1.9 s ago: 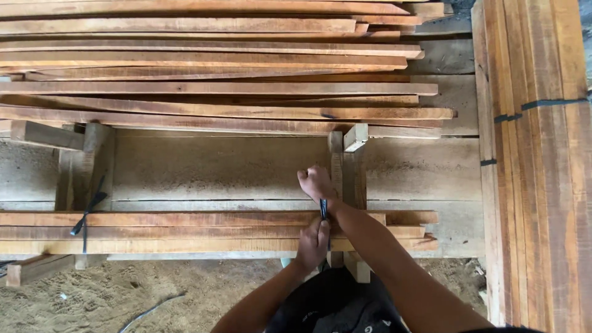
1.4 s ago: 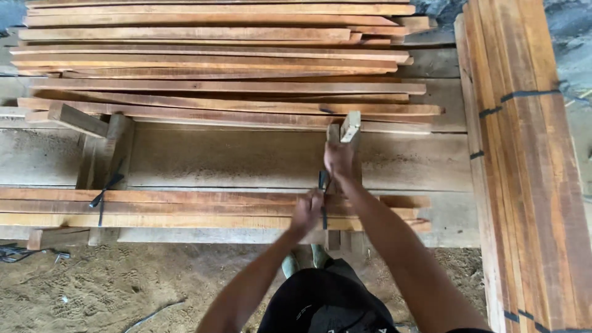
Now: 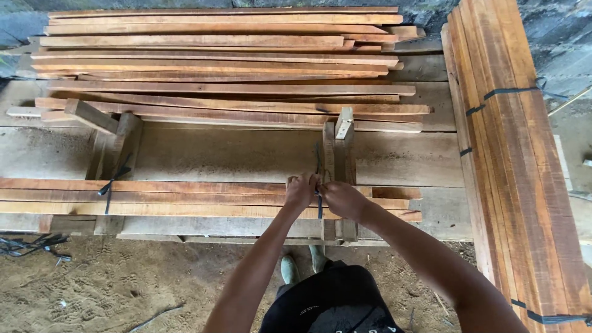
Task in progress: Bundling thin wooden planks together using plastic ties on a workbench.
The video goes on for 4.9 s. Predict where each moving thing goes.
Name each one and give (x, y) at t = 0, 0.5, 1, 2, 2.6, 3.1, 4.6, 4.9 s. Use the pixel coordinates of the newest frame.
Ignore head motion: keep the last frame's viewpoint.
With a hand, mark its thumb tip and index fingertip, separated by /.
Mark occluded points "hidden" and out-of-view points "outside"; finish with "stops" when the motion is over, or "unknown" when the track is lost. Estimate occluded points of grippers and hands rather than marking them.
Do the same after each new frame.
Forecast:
left hand: (317, 176)/(312, 186) (319, 176)/(319, 180) (323, 187)/(323, 181) (323, 185)/(318, 186) (320, 193)/(311, 185) (318, 190)/(307, 190) (320, 194)/(318, 192) (322, 200)/(317, 199)
right hand: (326, 197)/(323, 194) (332, 192)/(336, 201) (321, 169)/(325, 183) (327, 190)/(323, 181) (326, 189)/(327, 188) (325, 189)/(327, 188) (327, 185)/(326, 182) (323, 180)/(325, 175)

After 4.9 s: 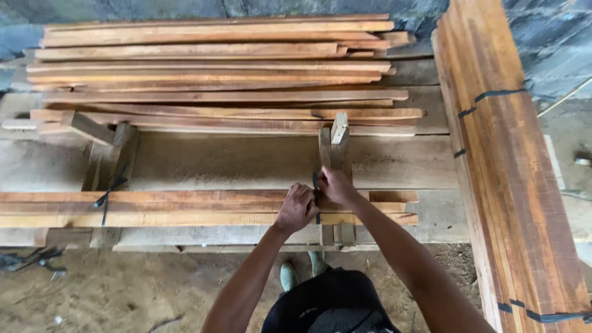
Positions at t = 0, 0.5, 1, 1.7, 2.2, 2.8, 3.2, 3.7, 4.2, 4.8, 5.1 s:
bundle of thin wooden planks: (187, 208) (187, 208) (187, 208) (187, 208) (187, 208) (192, 228) (184, 233) (193, 224) (191, 222) (196, 191) (193, 188)
left hand: (316, 202)/(312, 202) (321, 196)/(320, 197) (320, 203)/(317, 209) (291, 187)/(280, 192) (225, 191)/(220, 195) (215, 210)/(211, 186) (153, 227)/(148, 203) (169, 241)/(147, 202) (143, 226)/(143, 205) (136, 203)/(138, 174) (165, 206)/(148, 171)
right hand: (318, 182)/(320, 177) (314, 171)/(322, 172) (310, 175)/(315, 176) (306, 175)/(313, 176) (253, 186)/(268, 198) (218, 208)/(219, 191) (285, 211)/(298, 189) (294, 238)/(302, 198) (314, 233)/(302, 197) (321, 204)/(315, 169) (279, 201)/(282, 162)

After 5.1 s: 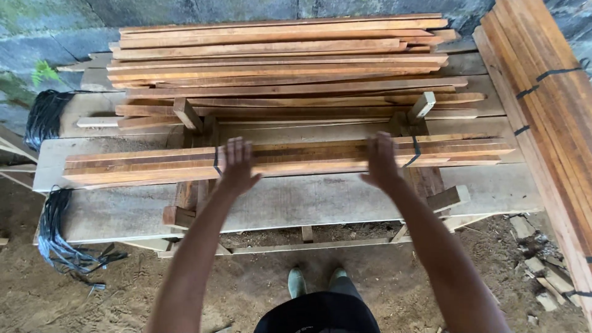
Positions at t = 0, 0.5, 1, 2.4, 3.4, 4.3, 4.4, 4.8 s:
bundle of thin wooden planks: (289, 158) (281, 164) (290, 162) (298, 165) (307, 164) stops
left hand: (261, 176)/(249, 143) (277, 171)/(280, 146) (248, 177)/(238, 150) (287, 178)/(279, 150) (343, 177)/(339, 151) (351, 173)/(343, 147) (360, 173)/(347, 149) (398, 173)/(389, 147)
right hand: (360, 173)/(368, 135) (322, 168)/(317, 142) (364, 170)/(368, 140) (350, 174)/(355, 148) (354, 174)/(355, 145) (454, 171)/(451, 146) (454, 171)/(452, 147) (456, 170)/(447, 143)

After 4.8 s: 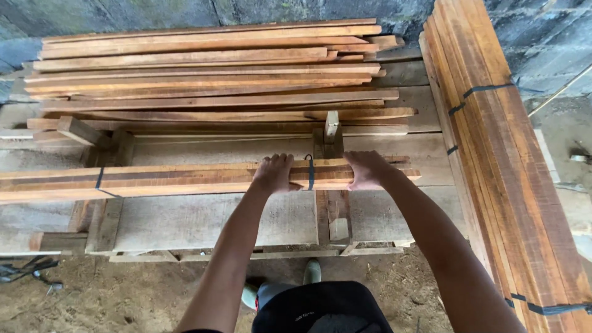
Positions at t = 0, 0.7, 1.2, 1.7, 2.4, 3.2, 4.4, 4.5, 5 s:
bundle of thin wooden planks: (188, 179) (189, 182) (188, 182) (187, 178) (185, 181) (188, 181) (180, 187) (178, 183) (176, 190)
left hand: (296, 189)/(288, 162) (297, 189)/(288, 163) (299, 189)/(289, 162) (297, 188)/(290, 161) (293, 187)/(291, 160) (174, 198)/(160, 166) (166, 202)/(151, 172) (166, 200)/(151, 171) (146, 206)/(141, 176)
right hand: (351, 187)/(346, 158) (351, 182)/(347, 158) (376, 180)/(377, 157) (344, 186)/(346, 151) (308, 186)/(308, 157) (258, 194)/(260, 162) (220, 195)/(228, 169) (221, 194)/(229, 167) (193, 203)/(207, 175)

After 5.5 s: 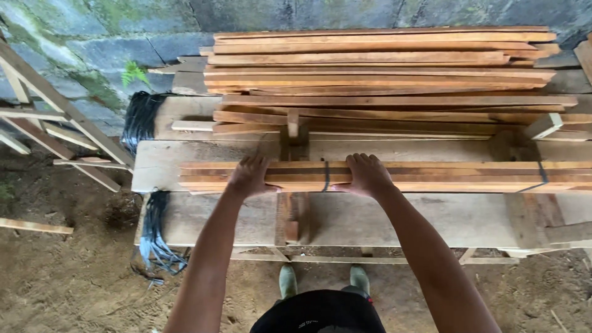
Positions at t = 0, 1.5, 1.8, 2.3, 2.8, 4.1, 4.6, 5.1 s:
bundle of thin wooden planks: (407, 177) (387, 177) (391, 178) (394, 177) (388, 180) (391, 188) (388, 189) (386, 190)
left hand: (278, 192)/(270, 160) (271, 196)/(262, 166) (273, 195)/(264, 166) (273, 194)/(265, 164) (272, 196)/(268, 166) (212, 206)/(202, 177) (207, 205)/(194, 176) (244, 200)/(235, 169)
right hand: (339, 189)/(352, 167) (335, 191)/(344, 169) (336, 191)/(345, 168) (331, 193)/(342, 168) (281, 196)/(287, 166) (280, 201)/(285, 174) stops

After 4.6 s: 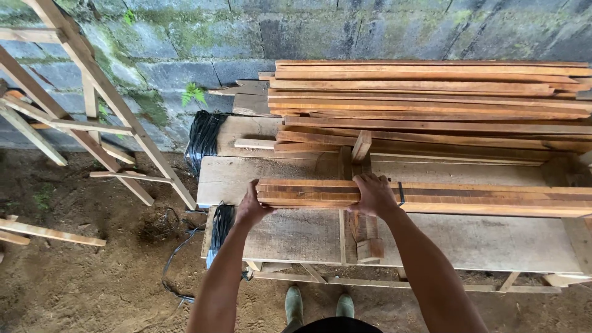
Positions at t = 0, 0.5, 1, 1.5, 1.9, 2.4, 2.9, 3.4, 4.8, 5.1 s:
bundle of thin wooden planks: (472, 201) (472, 201) (483, 194) (485, 197) (488, 196) (488, 196) (492, 193) (474, 195) (472, 193) (476, 196)
left hand: (273, 211)/(260, 181) (314, 207)/(308, 175) (331, 206)/(322, 177) (328, 200)/(322, 169) (336, 203)/(323, 173) (373, 206)/(368, 176) (399, 201)/(406, 175) (398, 206)/(398, 174) (440, 207)/(431, 178) (447, 209)/(431, 182)
right hand: (350, 209)/(355, 183) (349, 209)/(356, 182) (397, 207)/(401, 179) (394, 205)/(404, 178) (394, 206)/(403, 180) (396, 207)/(407, 179) (437, 205)/(433, 175) (516, 210)/(518, 182) (514, 210)/(522, 185) (522, 212)/(525, 188)

